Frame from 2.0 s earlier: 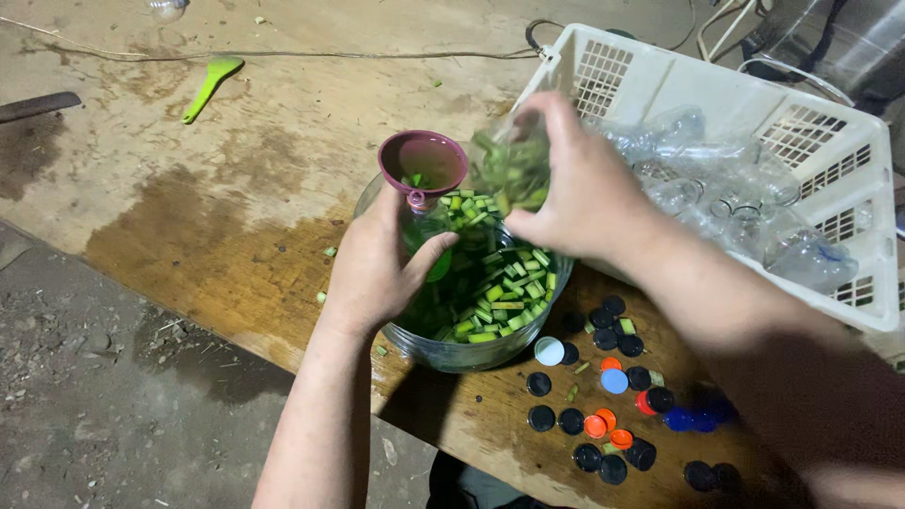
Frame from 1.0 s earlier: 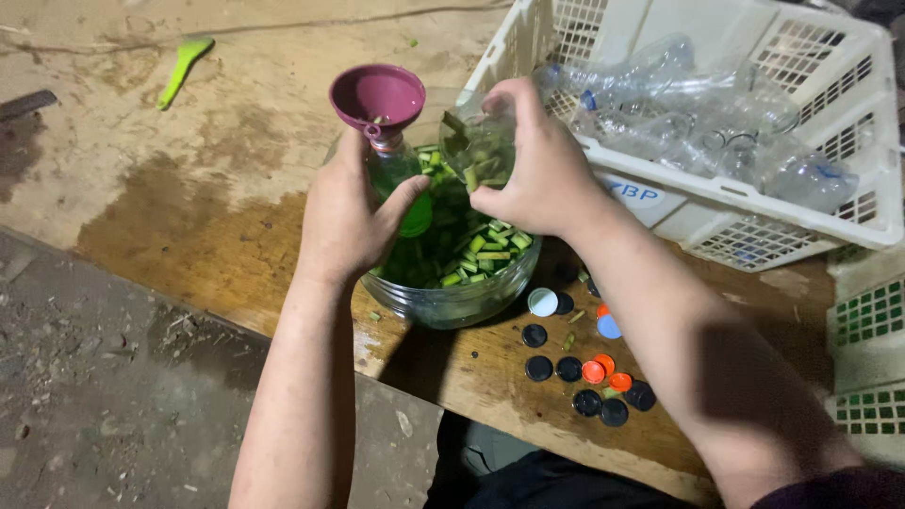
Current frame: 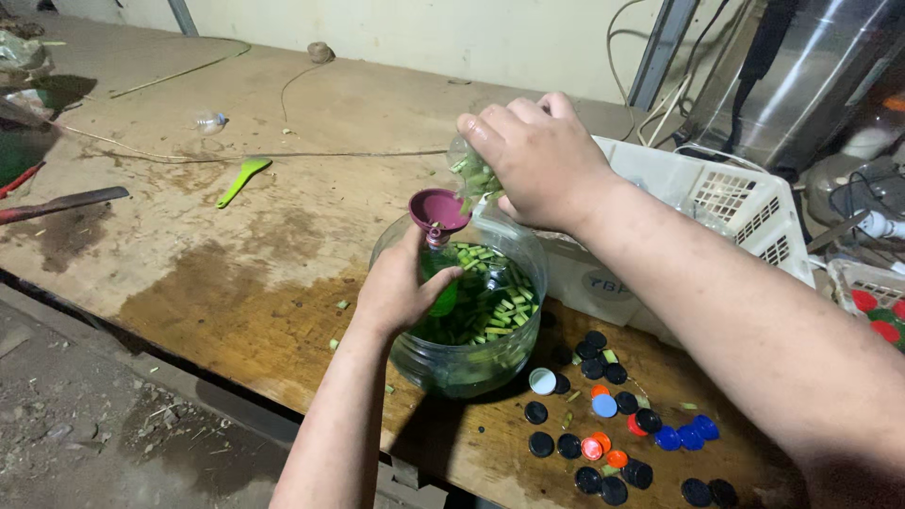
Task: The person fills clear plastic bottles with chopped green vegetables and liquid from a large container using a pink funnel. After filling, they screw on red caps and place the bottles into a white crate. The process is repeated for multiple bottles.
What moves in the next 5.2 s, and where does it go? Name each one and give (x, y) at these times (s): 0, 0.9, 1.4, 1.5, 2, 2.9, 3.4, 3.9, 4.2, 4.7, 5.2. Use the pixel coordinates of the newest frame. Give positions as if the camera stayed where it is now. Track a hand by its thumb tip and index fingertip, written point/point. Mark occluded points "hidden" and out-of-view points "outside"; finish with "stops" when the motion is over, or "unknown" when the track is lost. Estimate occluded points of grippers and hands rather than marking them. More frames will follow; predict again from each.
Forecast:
clear plastic bottle with orange neck ring: (438, 277) (438, 277) (439, 278) (439, 279) (439, 276) (423, 260) (423, 256) (423, 259) (436, 269) stops
pink funnel: (440, 212) (441, 210) (443, 210) (443, 211) (440, 209) (416, 197) (416, 194) (413, 196) (434, 204) stops
clear plastic scoop cup: (478, 167) (467, 161) (465, 159) (465, 158) (471, 161) (472, 293) (474, 300) (491, 230) (498, 169) (477, 162) (476, 164)
left hand: (458, 272)/(436, 217) (458, 271)/(435, 216) (460, 271)/(436, 217) (459, 270)/(435, 217) (459, 270)/(434, 215) (443, 250)/(414, 217) (442, 248)/(412, 210) (443, 249)/(413, 212) (455, 262)/(430, 213) stops
right hand: (503, 196)/(465, 123) (484, 146)/(451, 124) (471, 150)/(443, 127) (469, 148)/(445, 128) (495, 159)/(462, 115) (504, 314)/(484, 280) (500, 324)/(493, 293) (503, 271)/(481, 207) (511, 209)/(505, 132) (495, 198)/(476, 122) (497, 193)/(471, 122)

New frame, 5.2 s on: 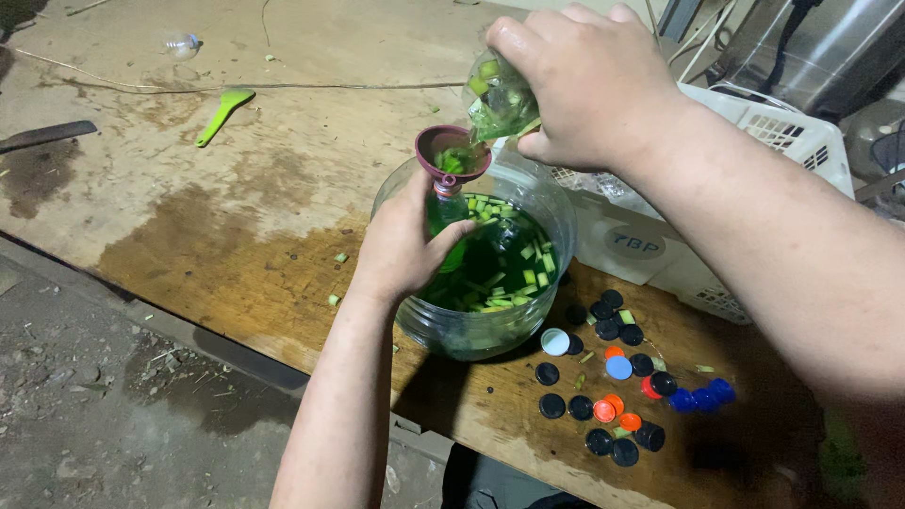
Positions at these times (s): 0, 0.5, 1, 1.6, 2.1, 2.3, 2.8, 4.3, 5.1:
pink funnel: (452, 154) (449, 153) (434, 145) (445, 147) (456, 136) (464, 120) (509, 167) (487, 222) (490, 221)
clear plastic scoop cup: (503, 98) (516, 95) (499, 217) (508, 280) stops
left hand: (471, 226)/(443, 152) (468, 225)/(442, 155) (463, 215)/(432, 162) (466, 220)/(438, 159) (470, 224)/(441, 153) (471, 226)/(440, 176) (471, 234)/(455, 183) (471, 214)/(440, 180) (467, 245)/(480, 201)
right hand: (523, 137)/(497, 41) (526, 144)/(532, 42) (517, 259)/(505, 184) (470, 221)/(481, 117) (442, 183)/(458, 84) (450, 168)/(472, 69) (497, 200)/(521, 136) (503, 220)/(493, 209) (508, 242)/(503, 220)

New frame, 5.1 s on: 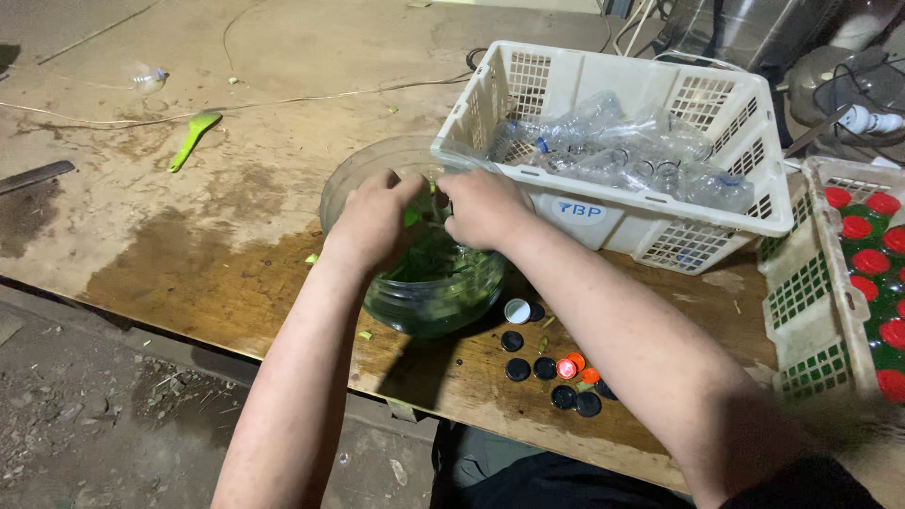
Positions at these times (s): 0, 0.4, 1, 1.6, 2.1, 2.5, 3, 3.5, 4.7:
clear plastic bottle with orange neck ring: (406, 221) (393, 219) (386, 213) (391, 203) (555, 180) (646, 288) (638, 323) (604, 312) (656, 356)
orange-red bottle cap: (567, 368) (567, 368) (567, 368) (567, 368) (567, 368) hidden hidden hidden (686, 327)
left hand: (418, 230)/(423, 187) (429, 215)/(394, 172) (402, 210)/(388, 170) (409, 194)/(384, 149) (576, 184)/(560, 130) (660, 308)/(664, 251) (651, 339)/(651, 292) (617, 319)/(613, 274) (664, 376)/(659, 309)
right hand: (455, 222)/(449, 203) (448, 219)/(445, 201) (445, 221)/(458, 209) (458, 182)/(464, 158) (601, 216)/(607, 190) (613, 329)/(619, 324) (621, 337)/(624, 322) (576, 348)/(575, 328) (688, 339)/(711, 331)

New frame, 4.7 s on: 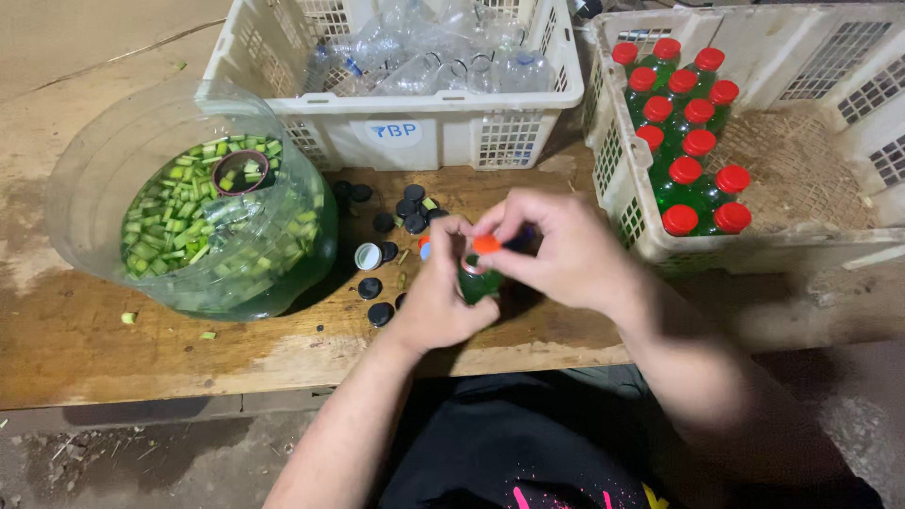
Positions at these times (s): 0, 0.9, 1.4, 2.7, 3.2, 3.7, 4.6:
clear plastic bottle with orange neck ring: (479, 280) (493, 290) (501, 296) (544, 237) (752, 84) (750, 120) (720, 149)
orange-red bottle cap: (486, 245) (489, 266) (503, 273) (553, 210) (790, 40) (774, 82) (730, 138)
left hand: (492, 297)/(470, 232) (503, 308)/(482, 232) (512, 312)/(494, 233) (572, 257)/(567, 206) (774, 126)/(770, 24) (714, 104)/(755, 63) (714, 105)/(740, 64)
right hand: (489, 257)/(506, 242) (501, 285)/(493, 274) (502, 295)/(490, 262) (539, 230)/(564, 198) (755, 90)/(788, 35) (754, 99)/(782, 85) (735, 134)/(776, 84)

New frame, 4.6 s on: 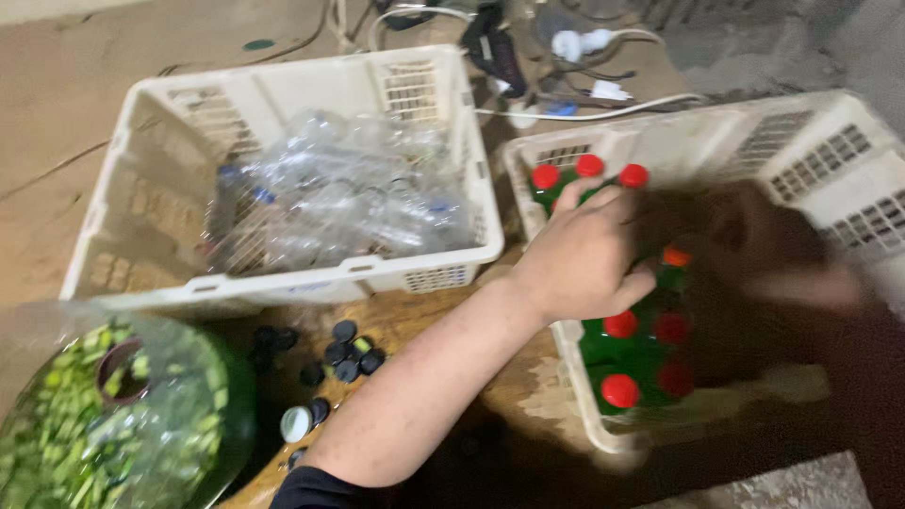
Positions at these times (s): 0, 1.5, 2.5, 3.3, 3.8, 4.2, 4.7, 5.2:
pink funnel: (124, 370) (124, 370) (124, 370) (124, 370) (124, 370) (124, 370) (151, 386) (9, 427)
clear plastic bottle with red neck ring: hidden hidden (255, 171) (292, 84) (97, 258) outside outside outside
left hand: (646, 278)/(668, 235) (202, 237)/(197, 223) (268, 205)/(241, 174) (334, 98)/(286, 65) unknown
right hand: (678, 255)/(713, 198) (351, 245)/(334, 202) (336, 233)/(325, 176) (331, 174)/(328, 113) (323, 175)/(310, 132) (227, 224)/(215, 199) (103, 380)/(120, 380) (43, 418)/(35, 412)

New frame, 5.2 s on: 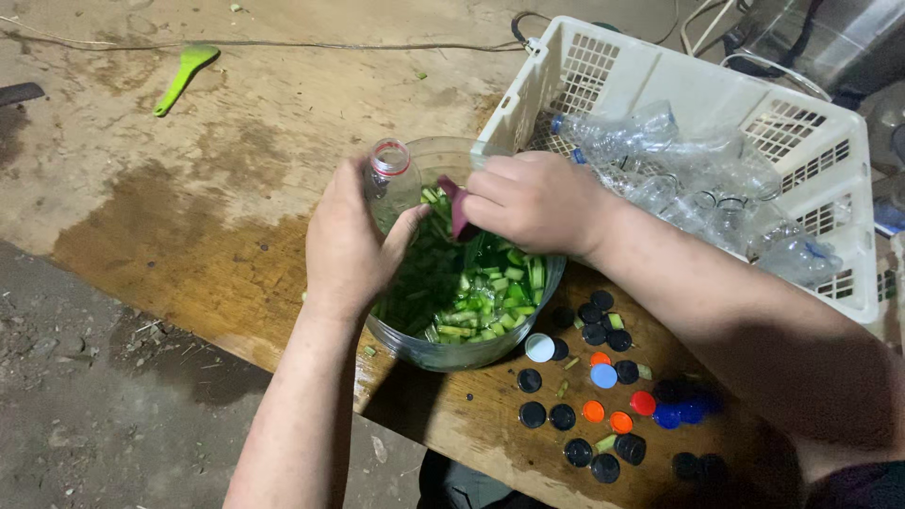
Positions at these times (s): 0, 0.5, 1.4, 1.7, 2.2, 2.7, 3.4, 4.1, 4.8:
pink funnel: (458, 209) (488, 168) (406, 151) (407, 151) (389, 137) (382, 140) (415, 156) stops
clear plastic scoop cup: (488, 287) (488, 287) (479, 296) (469, 304) (461, 279) (494, 205) (511, 141) (519, 131) (516, 119)
clear plastic bottle with red neck ring: (393, 188) (406, 206) (392, 215) (388, 212) (385, 203) (395, 208) (410, 220) stops
left hand: (425, 211)/(375, 165) (422, 228)/(394, 166) (424, 210)/(389, 153) (422, 213)/(383, 153) (417, 209)/(366, 142) (424, 213)/(383, 156) (435, 234)/(402, 164) stops
right hand: (484, 217)/(489, 209) (515, 140)/(539, 134) (462, 300)/(473, 256) (478, 329)/(488, 298) (486, 303)/(447, 263) (496, 228)/(477, 187) (499, 144)/(500, 78) (516, 131)/(510, 63) (513, 129)/(519, 56)

